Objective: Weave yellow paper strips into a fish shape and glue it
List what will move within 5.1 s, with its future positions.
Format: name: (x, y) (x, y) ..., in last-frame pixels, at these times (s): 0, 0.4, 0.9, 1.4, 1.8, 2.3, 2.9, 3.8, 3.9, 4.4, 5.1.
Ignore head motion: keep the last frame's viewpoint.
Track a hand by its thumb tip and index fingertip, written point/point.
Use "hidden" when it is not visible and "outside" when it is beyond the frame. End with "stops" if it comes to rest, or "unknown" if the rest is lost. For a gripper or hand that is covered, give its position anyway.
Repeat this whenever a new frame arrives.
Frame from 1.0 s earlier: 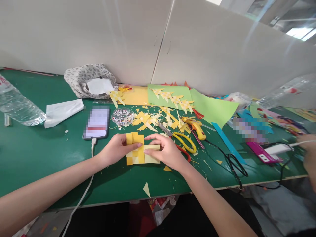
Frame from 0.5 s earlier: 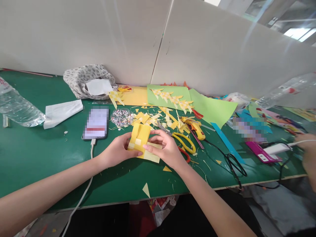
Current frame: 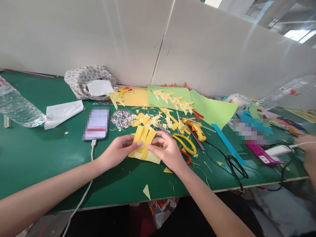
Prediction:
woven yellow paper strips: (145, 145) (145, 149) (147, 149) (148, 151) (146, 156) (146, 155) (145, 157) (144, 153) (144, 154) (140, 153) (138, 144)
left hand: (143, 145)/(143, 145) (143, 144)/(139, 152) (140, 141)/(140, 144) (141, 143)/(141, 144) (142, 145)/(140, 149) (142, 145)/(140, 148) (143, 151)/(139, 153) (143, 151)/(144, 149) (143, 151)/(144, 149) (144, 154)/(142, 154) (141, 142)/(140, 140)
right hand: (147, 146)/(151, 135) (146, 144)/(148, 135) (147, 142)/(150, 136) (146, 144)/(148, 138) (144, 146)/(147, 146) (145, 145)/(148, 145) (142, 148)/(145, 149) (147, 147)/(148, 143) (147, 147)/(148, 143) (145, 147)/(146, 145) (152, 139)/(161, 126)

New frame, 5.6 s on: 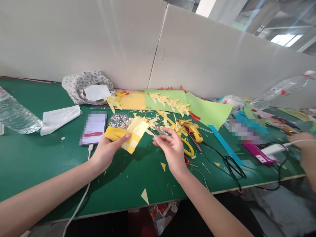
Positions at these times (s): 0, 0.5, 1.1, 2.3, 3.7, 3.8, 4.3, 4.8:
woven yellow paper strips: (129, 135) (134, 139) (136, 146) (137, 151) (141, 156) (142, 154) stops
left hand: (130, 135)/(128, 132) (135, 141)/(134, 138) (139, 147)/(136, 145) (138, 145)/(136, 145) (140, 152)/(141, 146) (140, 149)/(139, 145) (138, 145)/(137, 146) (139, 148)/(136, 151)
right hand: (155, 136)/(160, 129) (144, 142)/(152, 128) (147, 142)/(154, 127) (146, 146)/(154, 126) (144, 150)/(148, 137) (145, 148)/(149, 136) stops

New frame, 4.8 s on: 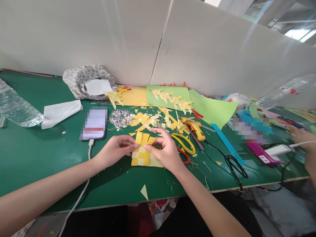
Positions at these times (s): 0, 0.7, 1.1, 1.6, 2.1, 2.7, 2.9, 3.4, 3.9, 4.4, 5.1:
woven yellow paper strips: (144, 152) (143, 153) (142, 155) (139, 150) (136, 151) (134, 138) (138, 143) (141, 141) (146, 143) (148, 143) (142, 134)
left hand: (140, 145)/(137, 147) (141, 150)/(140, 150) (142, 152)/(143, 148) (141, 147)/(141, 144) (140, 146)/(139, 145) (134, 135)/(132, 136) (137, 139)/(134, 140) (138, 141)/(136, 140) (140, 146)/(139, 141) (139, 147)/(136, 137) (137, 141)/(135, 133)
right hand: (146, 145)/(150, 130) (144, 147)/(148, 131) (145, 147)/(150, 131) (147, 146)/(148, 134) (148, 148)/(150, 131) (150, 140)/(151, 149) (146, 144)/(145, 146) (144, 145)/(143, 140) (144, 147)/(143, 141) (145, 147)/(144, 140) (145, 147)/(146, 136)

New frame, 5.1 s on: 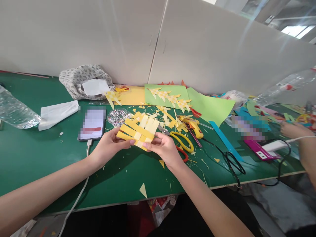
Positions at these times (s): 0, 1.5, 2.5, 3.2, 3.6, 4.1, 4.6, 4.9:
woven yellow paper strips: (140, 133) (144, 136) (146, 139) (147, 141) (146, 142) (144, 145) stops
left hand: (135, 140)/(133, 132) (138, 146)/(138, 141) (137, 145)/(132, 138) (135, 141)/(131, 135) (137, 144)/(132, 139) (139, 151)/(134, 148) (140, 150)/(137, 149) (139, 147)/(137, 149)

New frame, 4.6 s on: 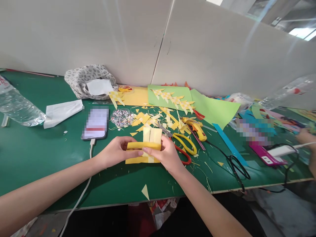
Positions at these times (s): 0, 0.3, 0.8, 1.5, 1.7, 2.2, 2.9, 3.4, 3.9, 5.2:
woven yellow paper strips: (147, 147) (147, 148) (146, 149) (141, 144) (140, 145) (137, 153) (137, 155) (136, 155) (134, 153) (139, 149)
left hand: (144, 151)/(140, 150) (142, 148)/(140, 150) (142, 149)/(140, 150) (142, 144)/(137, 144) (142, 145)/(139, 143) (142, 144)/(143, 144) (144, 147)/(144, 146) (144, 146)/(143, 149) (143, 143)/(140, 149) (142, 147)/(141, 139)
right hand: (144, 149)/(148, 139) (145, 147)/(148, 137) (147, 145)/(149, 137) (149, 143)/(153, 131) (149, 142)/(153, 133) (146, 147)/(148, 138) (145, 145)/(147, 141) (145, 144)/(147, 141) (147, 145)/(147, 142) (148, 145)/(150, 137)

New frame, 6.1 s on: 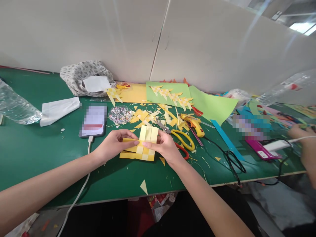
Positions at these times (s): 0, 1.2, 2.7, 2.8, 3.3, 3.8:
woven yellow paper strips: (142, 145) (141, 146) (131, 153) stops
right hand: (144, 145)/(145, 132) (145, 143)/(151, 126) (142, 146)/(142, 142) (143, 145)/(142, 143) (143, 145)/(142, 144) (143, 143)/(147, 137)

